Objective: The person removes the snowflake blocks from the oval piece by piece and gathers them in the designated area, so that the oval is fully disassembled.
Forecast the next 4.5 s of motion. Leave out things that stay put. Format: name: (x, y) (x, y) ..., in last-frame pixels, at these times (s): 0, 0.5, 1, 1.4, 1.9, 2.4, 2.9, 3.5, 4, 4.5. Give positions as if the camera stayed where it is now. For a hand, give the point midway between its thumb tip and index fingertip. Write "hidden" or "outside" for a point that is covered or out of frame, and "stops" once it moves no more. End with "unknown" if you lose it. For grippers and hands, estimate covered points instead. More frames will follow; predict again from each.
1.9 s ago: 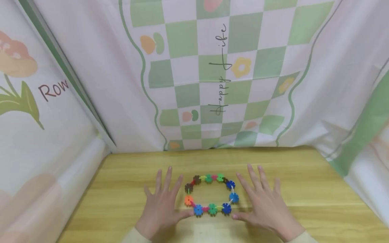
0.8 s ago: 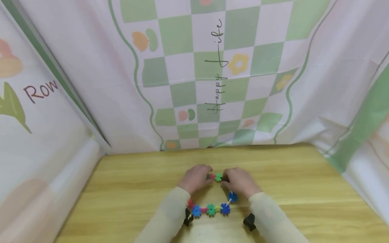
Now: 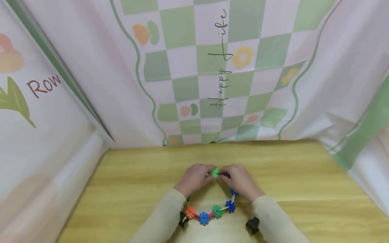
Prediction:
multicolored snowflake block chain: (217, 211) (214, 218) (216, 222) (216, 224) (217, 225) stops
light green snowflake block: (215, 173) (209, 177) (204, 178) (202, 180) (204, 180) (206, 178) (206, 179) (207, 182) stops
teal green snowflake block: hidden hidden hidden hidden (191, 186) (192, 187) (195, 195) stops
left hand: (224, 173) (218, 177) (213, 178) (211, 179) (210, 181) (212, 185) (208, 187) (209, 190) stops
right hand: (226, 175) (222, 180) (225, 182) (225, 183) (223, 185) (210, 181) (210, 182) (210, 185) (209, 185) (208, 188)

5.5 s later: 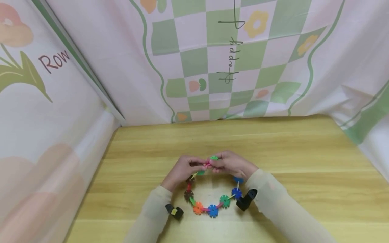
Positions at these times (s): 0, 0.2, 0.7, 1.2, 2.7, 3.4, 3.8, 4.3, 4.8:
multicolored snowflake block chain: (225, 201) (225, 201) (226, 200) (224, 194) stops
light green snowflake block: (214, 158) (215, 158) (213, 157) (227, 150) (220, 145) stops
pink snowflake block: (208, 163) (208, 163) (205, 163) (201, 162) (195, 161) (199, 161) (200, 159) (226, 142) (229, 144)
teal green snowflake block: (201, 173) (202, 172) (201, 171) (197, 170) (194, 169) stops
left hand: (216, 166) (216, 167) (213, 166) (209, 164) (206, 163) stops
right hand: (216, 163) (217, 163) (215, 163) (224, 154) (225, 141) (208, 161) (209, 159) (233, 142) (238, 143)

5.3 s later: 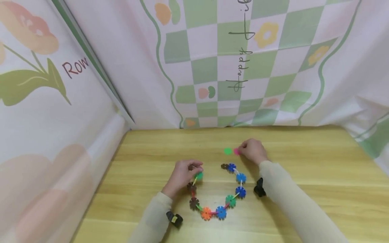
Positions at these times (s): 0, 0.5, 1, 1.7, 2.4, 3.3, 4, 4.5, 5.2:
teal green snowflake block: (199, 175) (200, 176) (199, 177) (205, 166) (212, 165) (238, 145) (246, 150) stops
yellow snowflake block: (194, 181) (196, 181) (196, 181) (201, 171) (206, 173) stops
brown snowflake block: (190, 186) (191, 187) (192, 187) hidden hidden (200, 172) stops
red snowflake block: (193, 194) (194, 195) (194, 194) hidden hidden hidden hidden hidden (199, 180)
brown snowflake block: (194, 203) (195, 204) (195, 203) (195, 190) (197, 189) stops
right hand: (246, 149) (217, 168) (210, 175) (216, 165) (214, 169) (243, 148) (256, 151) (251, 148) (209, 174)

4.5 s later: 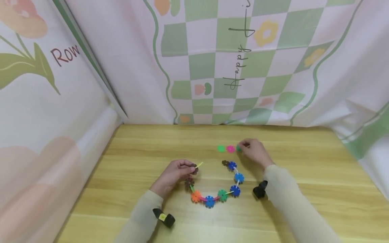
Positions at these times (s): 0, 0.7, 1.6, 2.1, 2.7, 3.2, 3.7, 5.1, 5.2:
multicolored snowflake block chain: (222, 195) (223, 196) (223, 196) (222, 196) (222, 192) (220, 190) (220, 189) (220, 209) (219, 209)
yellow snowflake block: (199, 165) (201, 167) (206, 161) (213, 146) stops
brown snowflake block: (195, 169) (194, 171) (195, 171) (193, 170) (193, 170) (192, 166) (195, 165) (206, 170) (205, 168)
left hand: (203, 168) (205, 170) (203, 170) (202, 168) (203, 176) (201, 174) (202, 172) (210, 180) (209, 178)
right hand: (245, 147) (203, 171) (208, 165) (221, 145) (221, 149) (222, 150) (219, 152) (208, 175) (208, 174)

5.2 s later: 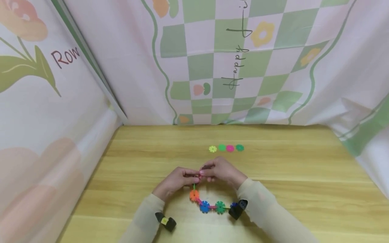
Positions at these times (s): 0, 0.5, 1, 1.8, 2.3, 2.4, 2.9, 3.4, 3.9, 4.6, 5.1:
multicolored snowflake block chain: (220, 207) (216, 203) (215, 200) (216, 199) (218, 199) (218, 200) (221, 200) (221, 202) (220, 200) (219, 198) (218, 195)
brown snowflake block: (205, 167) (214, 156) (219, 147) (213, 156) stops
red snowflake block: (199, 174) (197, 172) (193, 169) (192, 169) (195, 168) (196, 168) (198, 170) (198, 171) (211, 155) (226, 154) (223, 154)
left hand: (209, 177) (204, 174) (201, 172) (198, 173) (201, 173) (201, 172) (204, 174) (205, 177) (202, 173) (204, 171) (204, 175)
right hand: (208, 173) (214, 160) (222, 151) (222, 156) (220, 155) (216, 157) (202, 173) (204, 176) (215, 159) (232, 156) (231, 155)

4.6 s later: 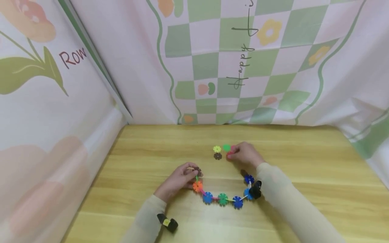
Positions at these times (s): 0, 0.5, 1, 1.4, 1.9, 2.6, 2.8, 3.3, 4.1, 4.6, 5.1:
brown snowflake block: (198, 172) (197, 169) (198, 167) (200, 165) (204, 166) (208, 169) (208, 168) (216, 162) (239, 150) (236, 156) hidden
left hand: (207, 172) (208, 176) (208, 174) (209, 172) (213, 175) (215, 180) (215, 179) (213, 177) (211, 175) stops
right hand: (236, 157) (236, 155) (234, 155) (222, 157) (209, 170) (211, 174) (211, 174) (217, 167) (246, 154) (245, 157) (240, 157)

